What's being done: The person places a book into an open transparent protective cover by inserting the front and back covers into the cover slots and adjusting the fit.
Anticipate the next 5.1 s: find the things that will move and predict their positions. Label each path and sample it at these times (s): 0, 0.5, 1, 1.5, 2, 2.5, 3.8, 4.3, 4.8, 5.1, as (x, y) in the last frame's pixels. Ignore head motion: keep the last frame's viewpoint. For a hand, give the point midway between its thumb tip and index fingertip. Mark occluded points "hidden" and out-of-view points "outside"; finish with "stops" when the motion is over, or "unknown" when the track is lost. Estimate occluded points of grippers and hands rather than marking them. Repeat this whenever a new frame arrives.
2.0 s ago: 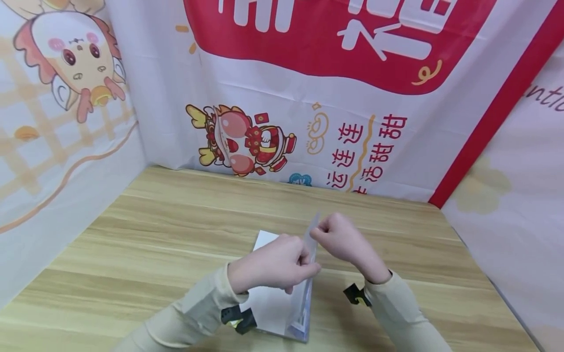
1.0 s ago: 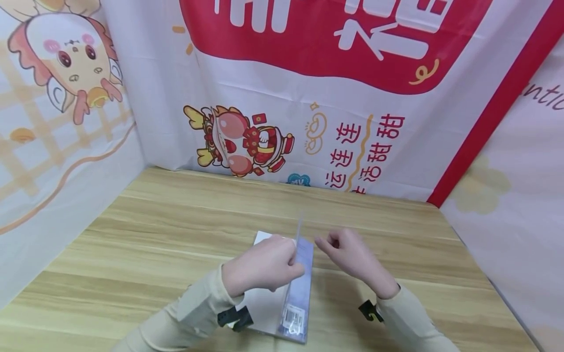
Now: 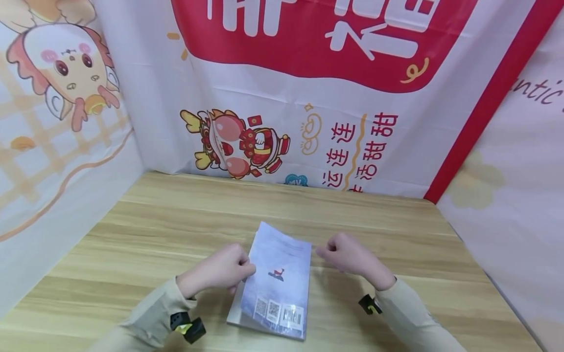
left hand: (243, 274) (241, 286) (242, 290) (244, 288) (250, 282) (251, 260) (252, 252) (255, 257) stops
right hand: (321, 256) (321, 259) (319, 259) (314, 259) (309, 256) (317, 244) (319, 246) (315, 249) (312, 251) (307, 253)

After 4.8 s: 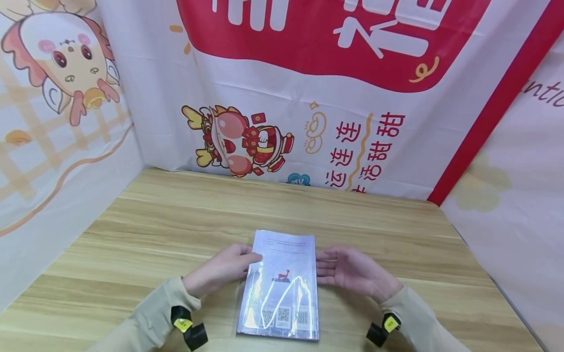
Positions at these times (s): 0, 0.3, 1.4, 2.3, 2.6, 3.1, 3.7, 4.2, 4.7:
deer book in transparent cover: (281, 283) (281, 282) (283, 280) (290, 275) (291, 274) (292, 274) (297, 271) (298, 269) (301, 257)
left hand: (259, 259) (259, 258) (259, 250) (263, 250) (264, 251) (265, 252) (267, 245) stops
right hand: (316, 253) (311, 255) (308, 254) (313, 247) (314, 247) (315, 247) (320, 244) (323, 243) (327, 235)

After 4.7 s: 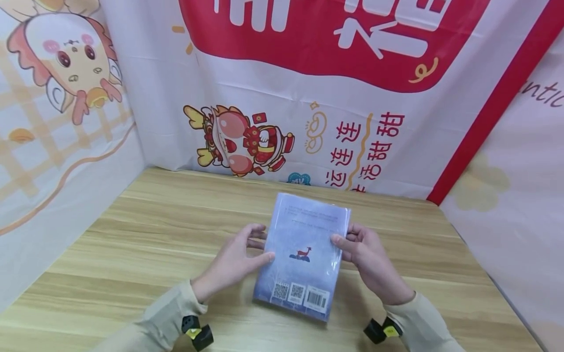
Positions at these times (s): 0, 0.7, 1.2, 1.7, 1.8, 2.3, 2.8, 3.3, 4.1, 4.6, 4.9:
deer book in transparent cover: (302, 255) (298, 240) (298, 230) (298, 228) (299, 228) (298, 226) (295, 223) (293, 224) (290, 229) (296, 233) (304, 234)
left hand: (267, 240) (279, 255) (286, 260) (285, 258) (285, 258) (285, 262) (276, 258) (270, 254) (263, 244) (272, 245) (278, 246)
right hand: (328, 234) (322, 231) (323, 229) (324, 229) (324, 229) (324, 228) (317, 230) (312, 233) (305, 233) (310, 226) (314, 223)

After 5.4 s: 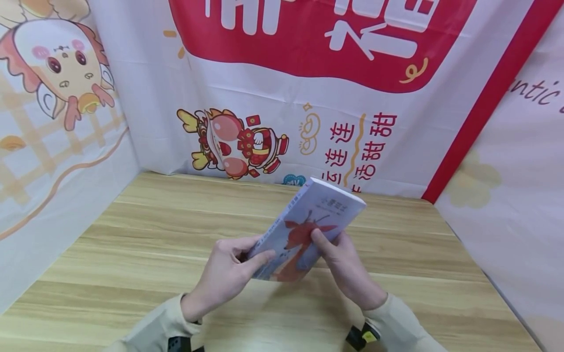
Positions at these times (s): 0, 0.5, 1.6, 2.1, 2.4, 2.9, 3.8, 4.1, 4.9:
deer book in transparent cover: (302, 231) (298, 227) (295, 234) (295, 237) (295, 239) (295, 242) (294, 250) stops
left hand: (272, 246) (268, 241) (268, 245) (262, 238) (260, 236) (260, 242) (260, 248) stops
right hand: (308, 220) (309, 223) (316, 225) (316, 226) (315, 228) (314, 232) (315, 241) (314, 241) (314, 247)

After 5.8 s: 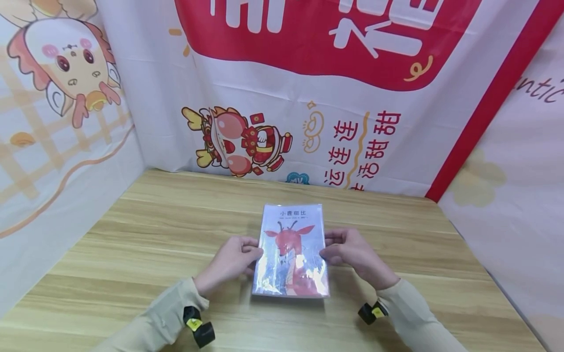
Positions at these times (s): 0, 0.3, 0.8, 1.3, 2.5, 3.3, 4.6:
left hand: (259, 248) (258, 248) (257, 250) (259, 251) (258, 257) (261, 260) (260, 255)

